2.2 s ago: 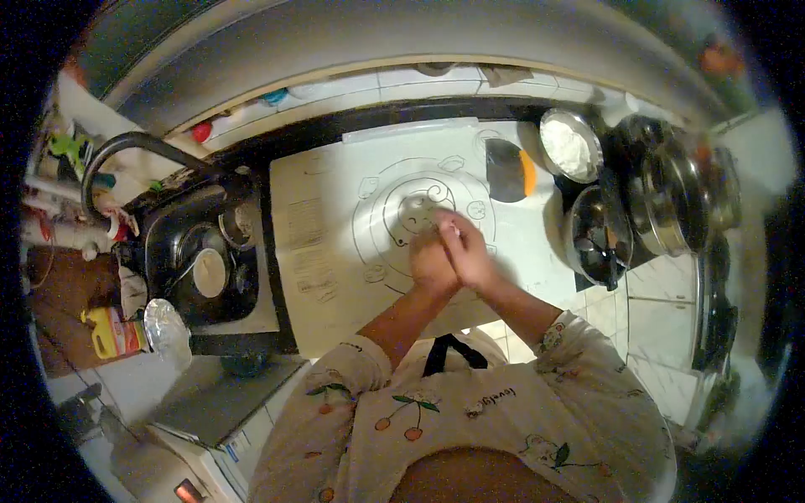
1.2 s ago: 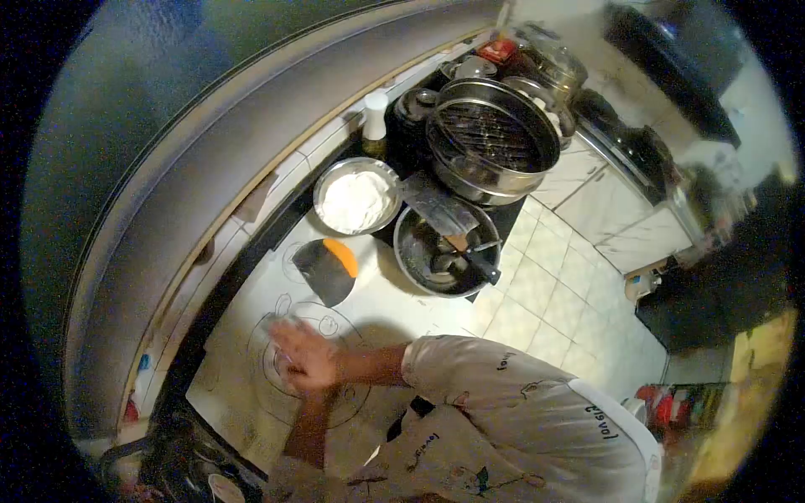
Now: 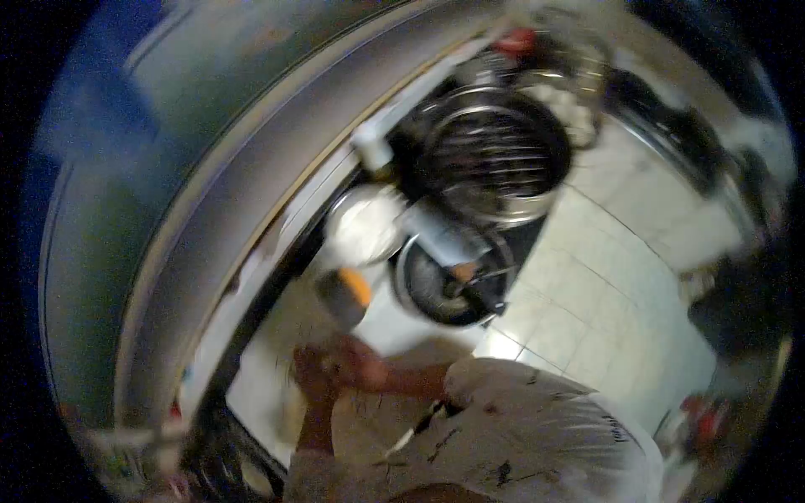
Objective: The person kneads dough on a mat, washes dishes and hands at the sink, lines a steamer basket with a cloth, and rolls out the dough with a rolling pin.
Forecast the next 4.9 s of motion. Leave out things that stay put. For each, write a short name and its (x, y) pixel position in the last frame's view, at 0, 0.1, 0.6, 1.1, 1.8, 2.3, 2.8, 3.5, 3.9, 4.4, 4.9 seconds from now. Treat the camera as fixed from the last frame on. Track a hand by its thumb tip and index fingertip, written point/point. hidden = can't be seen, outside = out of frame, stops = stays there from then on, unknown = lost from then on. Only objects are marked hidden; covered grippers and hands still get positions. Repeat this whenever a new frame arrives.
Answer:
round white dough: (332, 367) (328, 376) (309, 364) (317, 371) (326, 396) (319, 383) (318, 399) (328, 399) stops
white printed pastry mat: (327, 371) (327, 371) (327, 371) (327, 371) (327, 371) (327, 371) (327, 371) (327, 371) (345, 376) (351, 366) (350, 362)
left hand: (337, 364)/(314, 346) (339, 370)/(313, 352) (312, 345)/(293, 328) (299, 365)/(289, 356) (343, 421)/(329, 403) (330, 374)/(311, 352) (337, 402)/(314, 380) (351, 407)/(313, 384) (341, 484)/(314, 490) (350, 479)/(357, 479) (361, 485)/(358, 488)
right hand: (333, 374)/(330, 342) (321, 384)/(315, 349) (295, 382)/(280, 353) (312, 369)/(315, 349) (348, 405)/(328, 396) (306, 408)/(290, 383) (323, 415)/(309, 383) (348, 402)/(328, 375) (452, 357)/(456, 336) (439, 364)/(448, 360) (446, 364)/(456, 369)

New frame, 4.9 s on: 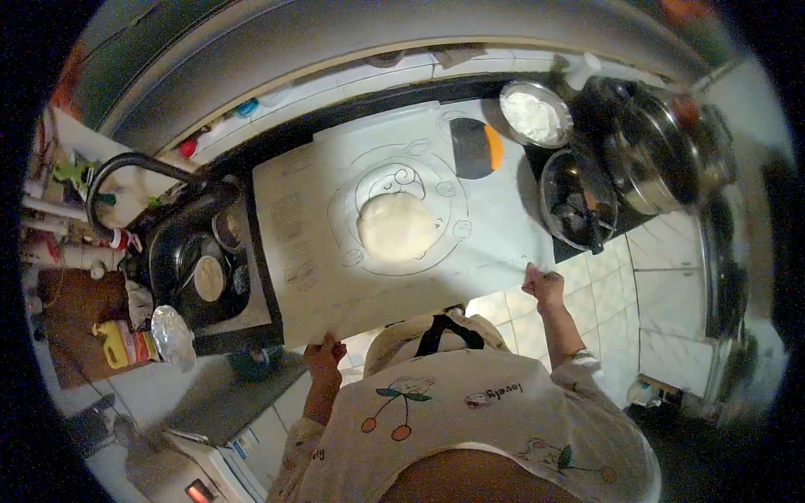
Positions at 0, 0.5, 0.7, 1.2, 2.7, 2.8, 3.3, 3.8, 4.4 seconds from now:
steel cleaver: (591, 189) (591, 189) (588, 181) (612, 147) (666, 162) stops
metal mixing bowl with spoon: (579, 199) (579, 199) (579, 199) (579, 199) (579, 200) (574, 199) (385, 242) (197, 290) (218, 282)
left hand: (338, 344)/(332, 345) (339, 342)/(342, 347) (344, 350)/(342, 348) (341, 324)/(346, 325) (335, 370)/(341, 368) (342, 380)/(342, 377) (296, 387)/(297, 387) (203, 298)/(196, 292) (206, 277)/(204, 275)
right hand: (529, 264)/(530, 275) (534, 269)/(533, 284) (586, 231)/(596, 225) (632, 227)/(645, 199) (596, 240)/(586, 245) (588, 242)/(582, 251) (445, 271)/(445, 273) (222, 299)/(231, 302) (246, 294)/(256, 296)

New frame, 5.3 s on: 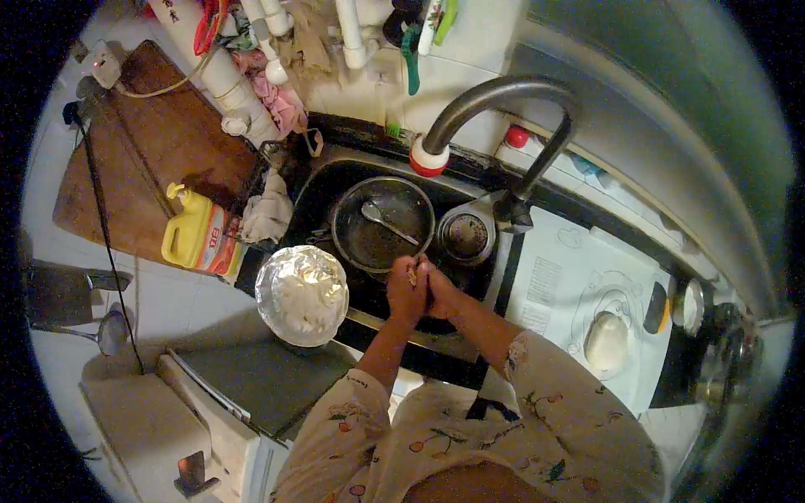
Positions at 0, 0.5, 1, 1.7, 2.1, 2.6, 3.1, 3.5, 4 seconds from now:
steel cleaver: (730, 375) (730, 375) (730, 375) (730, 375) (730, 375) (729, 372) (727, 370) (721, 395) (680, 372)
beige steamer cloth: (413, 273) (436, 292) (441, 287) (448, 287) (449, 301) (692, 377) (758, 366) (760, 365) hidden
left hand: (421, 268)/(415, 271) (443, 283)/(437, 283) (426, 282)/(423, 266) (426, 276)/(425, 280) (401, 303)/(392, 289) (725, 337)/(716, 332) unknown
right hand: (419, 257)/(404, 272) (431, 280)/(421, 285) (448, 278)/(441, 279) (486, 269)/(469, 266) (493, 270)/(483, 267) (716, 359)/(717, 347) (719, 389)/(721, 386) (702, 435)/(716, 418) (668, 401)/(674, 390)

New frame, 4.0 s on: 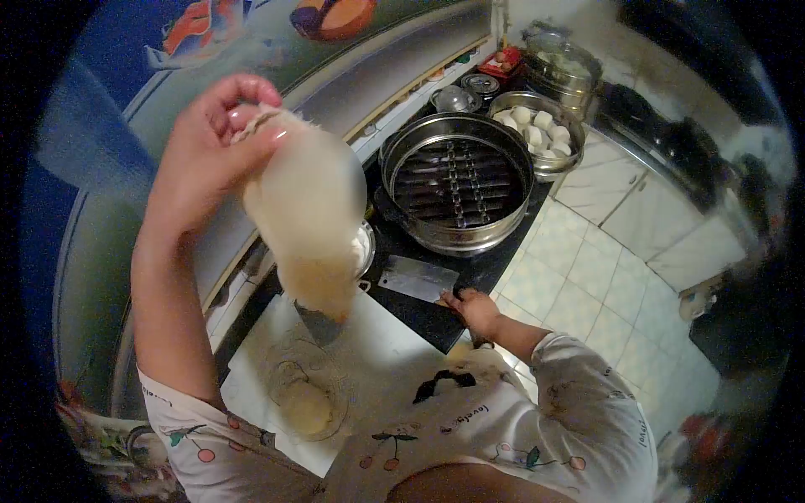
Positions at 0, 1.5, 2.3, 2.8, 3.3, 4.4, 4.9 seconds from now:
beige steamer cloth: (306, 214) (447, 184) (452, 198) (452, 200) (453, 198) (449, 162) (449, 179)
left hand: (286, 135)/(278, 104) (444, 235)/(441, 237) (409, 159)/(407, 162) (415, 163)/(412, 165) (410, 170)/(406, 170) (467, 193)/(456, 203) (382, 351)/(373, 350)
right hand: (457, 308)/(444, 293) (515, 187)/(518, 181) (460, 134)/(460, 136) (444, 142)/(444, 141) (451, 137)/(452, 138) (480, 186)/(478, 186) (454, 253)/(447, 239)

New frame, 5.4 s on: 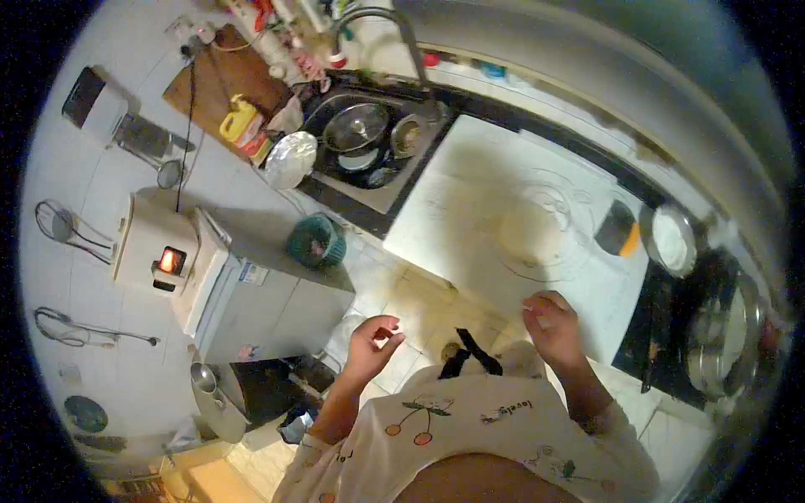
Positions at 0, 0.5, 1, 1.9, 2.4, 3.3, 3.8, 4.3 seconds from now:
small white ceramic bowl: (357, 160) (357, 160) (350, 159) (336, 158) (326, 142) (331, 102) (335, 108) (334, 122)
left hand: (403, 337)/(396, 324) (314, 281)/(309, 269) (292, 238)/(293, 231) (308, 172)/(314, 170) (323, 154)/(337, 158) (312, 105)/(322, 103) (317, 105)/(324, 106) (323, 116)/(335, 123)
right hand: (528, 314)/(529, 306) (376, 205)/(375, 198) (347, 175)/(350, 171) (343, 153)/(344, 152) (317, 141)/(320, 129) (386, 111)/(388, 115) (344, 102)/(345, 103) (329, 138)/(332, 137)

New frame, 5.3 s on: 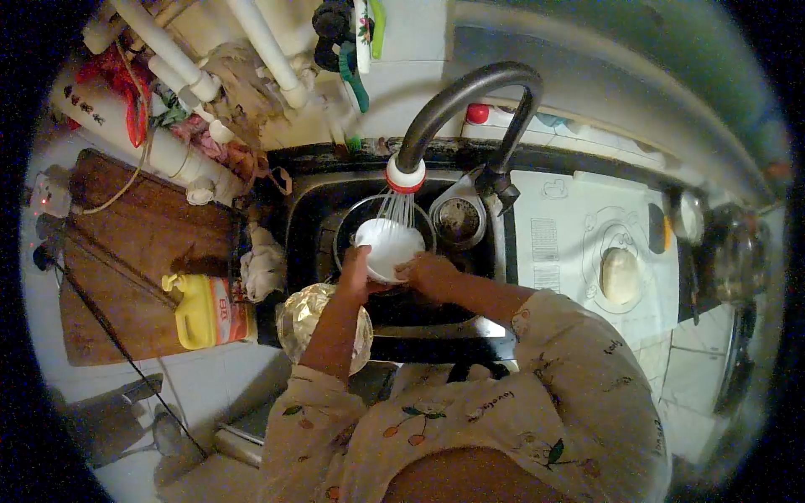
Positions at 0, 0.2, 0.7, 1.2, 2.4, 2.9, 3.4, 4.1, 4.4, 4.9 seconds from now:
small white ceramic bowl: (389, 250) (396, 248) (402, 247) (408, 225) (394, 221) (387, 239) (385, 238) (384, 237) (413, 233) (403, 251)
left hand: (371, 249)/(376, 245) (378, 253)/(373, 251) (411, 208)/(421, 216) (390, 217)/(406, 211) (382, 221)/(374, 220) (370, 248)/(381, 242) (370, 249)/(381, 240) (365, 244)/(368, 240) (405, 234)/(371, 225) (405, 211)/(416, 218)
right hand: (407, 282)/(398, 276) (391, 285)/(386, 278) (408, 273)/(401, 268) (411, 253)/(405, 248) (393, 261)/(390, 256) (407, 271)/(401, 267) (404, 273)/(393, 268) (398, 276)/(388, 268) (409, 269)/(405, 263) (412, 267)/(405, 267)

